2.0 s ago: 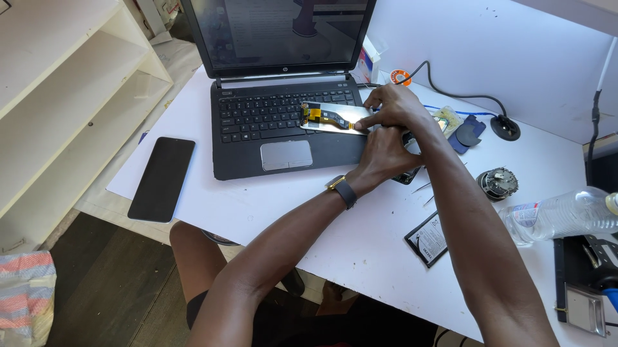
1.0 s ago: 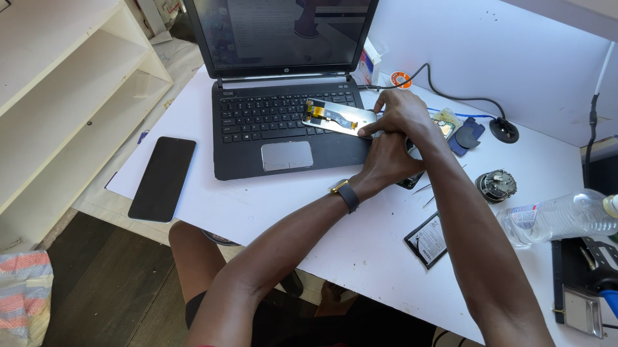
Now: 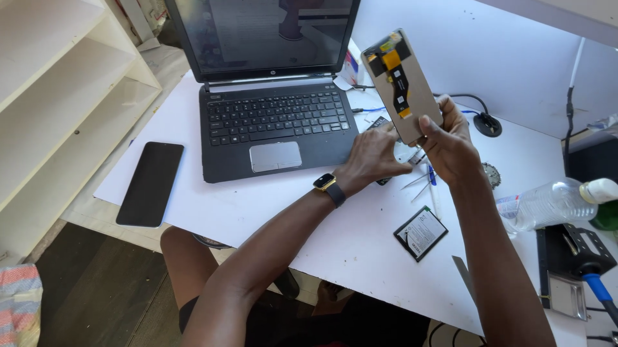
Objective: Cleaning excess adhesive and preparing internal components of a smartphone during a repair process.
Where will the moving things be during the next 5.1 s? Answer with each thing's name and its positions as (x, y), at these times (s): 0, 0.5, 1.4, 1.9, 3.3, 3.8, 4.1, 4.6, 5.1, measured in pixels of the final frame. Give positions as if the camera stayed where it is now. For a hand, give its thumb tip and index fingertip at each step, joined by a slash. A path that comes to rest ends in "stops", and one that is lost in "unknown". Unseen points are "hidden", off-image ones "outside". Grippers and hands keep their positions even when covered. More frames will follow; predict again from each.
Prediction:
phone display panel with flex cable: (402, 87) (429, 148) (370, 116) (370, 118) (391, 138) (393, 138) (390, 148) (387, 156) (388, 159)
blue and white toothbrush: (431, 175) (431, 175) (431, 175) (431, 175) (432, 168) (471, 164) (485, 149) (446, 161) (446, 163)
metal tweezers: (419, 184) (419, 184) (435, 176) (439, 175) (430, 185) stops
left hand: (422, 169)/(403, 134) (406, 141)/(396, 131) (377, 101)/(389, 84) (378, 96)/(390, 86) (415, 114)/(412, 118) (412, 112)/(412, 110) (414, 131)/(412, 133) (421, 145)/(418, 146) (428, 156)/(420, 159)
right hand: (422, 116)/(429, 108) (416, 175)/(421, 157) (458, 154)/(466, 157) (471, 172)/(456, 167) (434, 175)/(441, 175) (470, 174)/(480, 163) (484, 150)/(481, 142) (450, 158)/(442, 148) (449, 161)/(442, 152)

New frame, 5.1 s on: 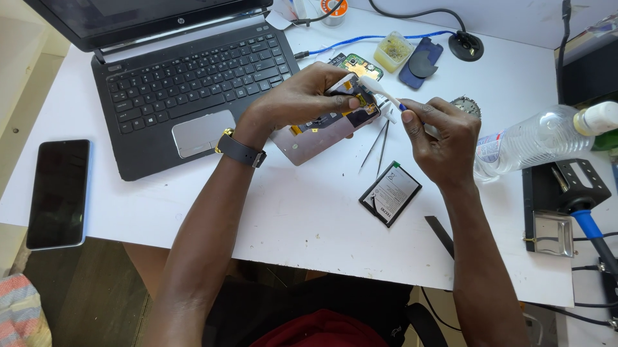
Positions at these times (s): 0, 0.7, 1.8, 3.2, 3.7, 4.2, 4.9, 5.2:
phone display panel with flex cable: (325, 120) (327, 121) (333, 139) (313, 100) (321, 112) (318, 103) (320, 102) (323, 91)
blue and white toothbrush: (406, 110) (412, 113) (408, 114) (407, 110) (405, 105) (411, 106) (415, 106) (424, 101)
left hand: (372, 109)/(369, 111) (364, 110)/(374, 97) (373, 133)/(377, 133) (343, 71)/(348, 71) (358, 86)/(354, 83) (354, 73)/(350, 72) (353, 76)/(353, 76) (346, 57)/(350, 51)
right hand: (408, 106)/(400, 96) (408, 106)/(409, 107) (396, 101)/(404, 111) (412, 101)/(415, 113) (408, 97)/(407, 105) (415, 99)/(415, 108) (416, 98)/(421, 113) (427, 95)/(431, 104)

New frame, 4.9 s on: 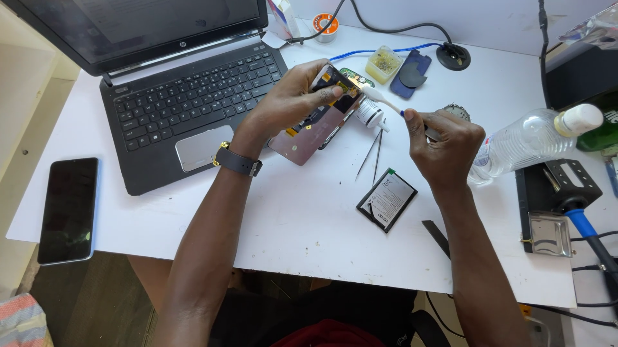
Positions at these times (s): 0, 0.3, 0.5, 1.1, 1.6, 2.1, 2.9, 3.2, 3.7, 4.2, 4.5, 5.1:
phone display panel with flex cable: (315, 115) (317, 104) (319, 109) (301, 73) (279, 62) (320, 90) (330, 116) (327, 116) (322, 106) (310, 85) (309, 81) (303, 79)
blue and white toothbrush: (406, 115) (414, 110) (413, 110) (400, 106) (371, 124) (378, 118) (388, 121) (376, 146) (371, 176) (423, 103) (413, 112) (406, 114)
left hand: (344, 89)/(345, 89) (337, 73)/(341, 67) (344, 80)/(340, 74) (277, 34)/(293, 27) (246, 31)/(252, 27) (314, 47)/(321, 45) (341, 74)/(349, 60) (340, 75)/(348, 62) (329, 65)/(334, 48) (298, 45)/(294, 27) (296, 41)/(287, 21) (283, 44)/(271, 28)
right hand: (406, 108)/(412, 121) (416, 104)/(420, 113) (414, 107)/(417, 112) (405, 107)/(406, 105) (376, 125)/(375, 125) (384, 119)/(381, 122) (389, 116)/(387, 123) (371, 145)/(376, 148) (365, 178)/(367, 179) (428, 111)/(427, 96) (421, 121)/(418, 108) (405, 117)/(412, 123)

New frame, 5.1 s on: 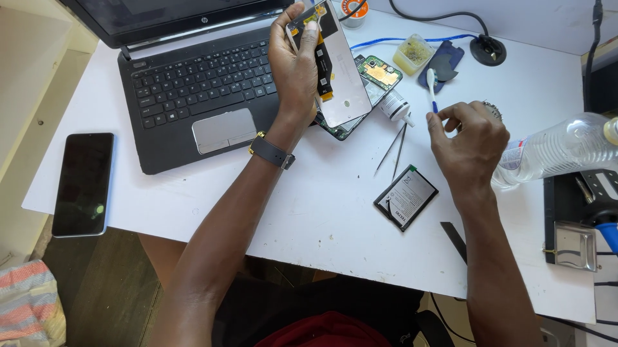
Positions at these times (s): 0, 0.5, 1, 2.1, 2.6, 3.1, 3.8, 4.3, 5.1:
phone display panel with flex cable: (329, 65) (368, 77) (421, 138) (364, 45) (361, 39) (344, 34) (348, 40) (356, 43) (356, 44)
blue and white toothbrush: (436, 109) (437, 109) (437, 109) (437, 109) (439, 109) (444, 110) (413, 111) (402, 116) (419, 109)
opened smartphone chassis: (365, 94) (365, 94) (365, 98) (359, 122) stops
left hand: (311, 25)/(300, 7) (361, 49)/(348, 14) (387, 60)/(408, 81) (377, 61)/(356, 27) (370, 56)/(353, 18) (359, 49)/(348, 26) (363, 53)/(352, 38) (370, 58)/(362, 43) (369, 57)/(359, 45)
right hand: (433, 112)/(440, 119) (412, 113)/(420, 95) (444, 107)/(448, 109) (436, 99)/(445, 89) (441, 107)/(452, 96) (447, 119)/(459, 93) (411, 116)/(413, 105) (402, 120)/(403, 108) (416, 110)/(419, 102)

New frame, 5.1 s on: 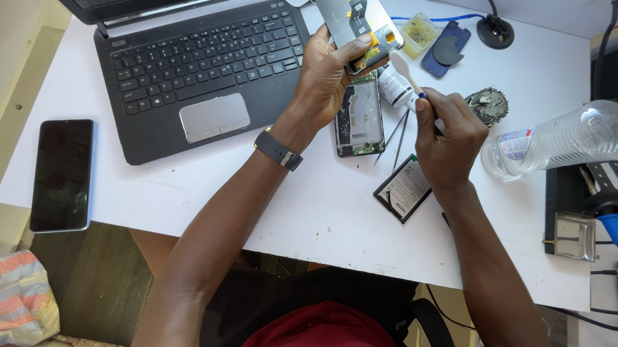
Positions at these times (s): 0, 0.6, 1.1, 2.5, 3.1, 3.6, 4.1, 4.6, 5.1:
blue and white toothbrush: (424, 96) (408, 104) (410, 102) (419, 100) (408, 104) (414, 100) (417, 101) (425, 99) (417, 101)
right hand: (420, 98)/(422, 88) (407, 104)/(407, 95) (409, 103)/(410, 94) (417, 100)/(418, 89) (406, 104)/(407, 94) (414, 100)/(413, 94) (415, 102)/(415, 94) (422, 100)/(424, 94) (416, 102)/(416, 96)

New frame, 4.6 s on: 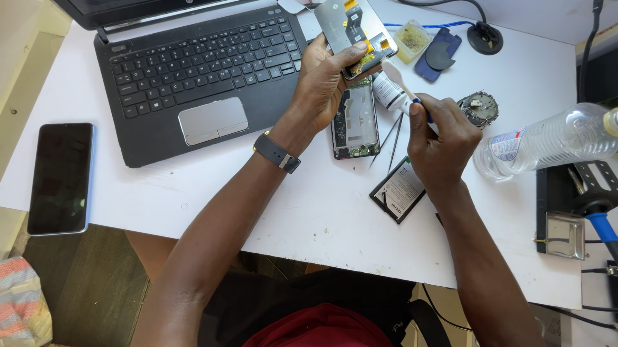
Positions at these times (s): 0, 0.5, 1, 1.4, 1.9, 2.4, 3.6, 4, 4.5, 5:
phone display panel with flex cable: (354, 31) (354, 30) (355, 30) (354, 31) (354, 29) (353, 29) (350, 30) (360, 40) (376, 50) (374, 51)
blue and white toothbrush: (418, 102) (410, 104) (398, 111) (392, 113) (408, 104) (409, 104) (422, 118) (417, 120) (415, 119) (406, 127)
left hand: (365, 46)/(356, 30) (365, 45)/(358, 31) (368, 45)/(359, 32) (368, 45)/(357, 32) (364, 46)/(356, 31) (365, 46)/(357, 31) (360, 32)/(351, 4) (372, 41)/(362, 8) (380, 55)/(367, 16) (378, 54)/(370, 19)
right hand: (415, 103)/(417, 97) (409, 105)/(409, 99) (395, 112)/(396, 106) (390, 114)/(390, 108) (406, 104)/(406, 99) (408, 105)/(407, 98) (411, 106)/(412, 120) (406, 112)/(416, 131) (401, 111)/(418, 135) (388, 124)/(408, 135)

